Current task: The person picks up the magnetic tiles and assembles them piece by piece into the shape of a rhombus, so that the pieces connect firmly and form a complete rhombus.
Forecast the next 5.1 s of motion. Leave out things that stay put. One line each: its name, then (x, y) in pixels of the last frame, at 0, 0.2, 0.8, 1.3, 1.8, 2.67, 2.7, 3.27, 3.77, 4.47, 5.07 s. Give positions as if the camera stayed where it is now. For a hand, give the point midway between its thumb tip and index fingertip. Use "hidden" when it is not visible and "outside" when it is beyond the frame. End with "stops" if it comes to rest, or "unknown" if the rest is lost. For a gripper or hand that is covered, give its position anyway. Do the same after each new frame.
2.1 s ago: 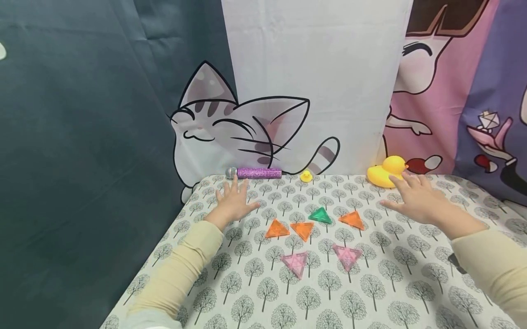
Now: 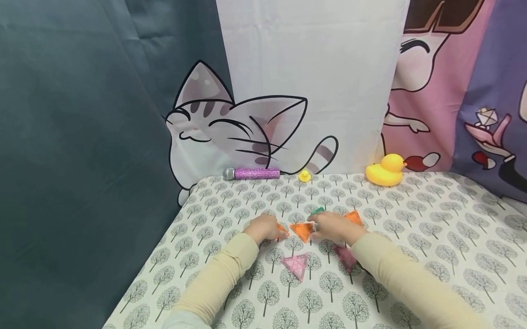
orange triangular magnetic tile: (281, 230) (281, 230) (282, 231) (280, 233) (288, 234) (295, 230) stops
orange triangular magnetic tile: (353, 218) (353, 218) (353, 218) (353, 218) (353, 218) (353, 218) (353, 218) (349, 218) (346, 218) (343, 219) (314, 230)
left hand: (280, 235) (280, 238) (282, 234) (278, 226) (284, 228) (298, 222) stops
right hand: (308, 230) (305, 233) (308, 233) (308, 233) (308, 233) (311, 225) (312, 224) (336, 218) (344, 223) (344, 216) (315, 232)

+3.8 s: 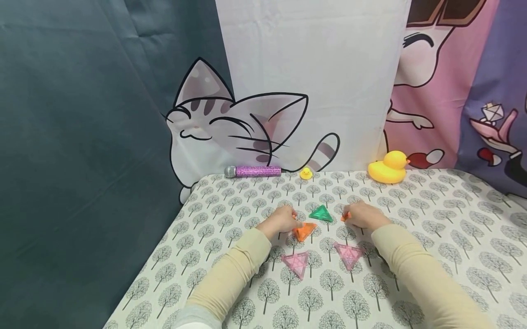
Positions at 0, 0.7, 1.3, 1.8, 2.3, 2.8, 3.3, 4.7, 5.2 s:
orange triangular magnetic tile: (347, 217) (344, 218) (315, 229) (304, 225) stops
left hand: (299, 222) (298, 222) (299, 222) (296, 226) (301, 226) (296, 225) (286, 235) (291, 262) (292, 262)
right hand: (346, 221) (345, 214) (316, 231) (303, 227) (305, 223) (317, 220) (329, 221) (349, 264) (346, 258)

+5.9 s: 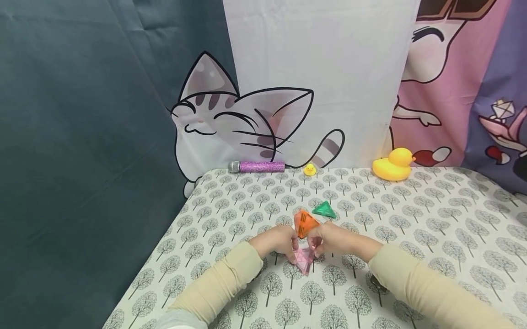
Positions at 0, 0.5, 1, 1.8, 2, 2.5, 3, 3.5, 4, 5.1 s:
green triangular magnetic tile: (324, 210) (324, 210) (324, 210) (323, 210) (324, 210) (334, 219) (344, 228) (346, 232) (345, 235) (331, 243)
pink triangular magnetic tile: (302, 260) (302, 259) (306, 265) (318, 260) stops
left hand: (295, 258) (301, 258) (312, 265) (317, 265) stops
right hand: (317, 256) (316, 255) (328, 241) (331, 217) (334, 220) (344, 232) (356, 240) (357, 245) (345, 241) (335, 243)

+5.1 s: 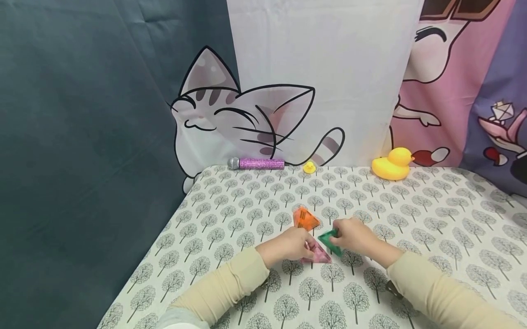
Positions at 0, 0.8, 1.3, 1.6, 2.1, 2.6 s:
green triangular magnetic tile: (331, 240) (324, 244) (320, 241) (321, 240) (324, 232) hidden
pink triangular magnetic tile: (317, 257) (315, 255) (313, 254) (314, 253) (321, 245) hidden
pink triangular magnetic tile: (319, 250) (318, 249) (318, 249) (319, 249) (327, 244) hidden
left hand: (315, 260) (313, 256) (303, 225) stops
right hand: (334, 241) (327, 252) (315, 247) (316, 248) (329, 243) unknown

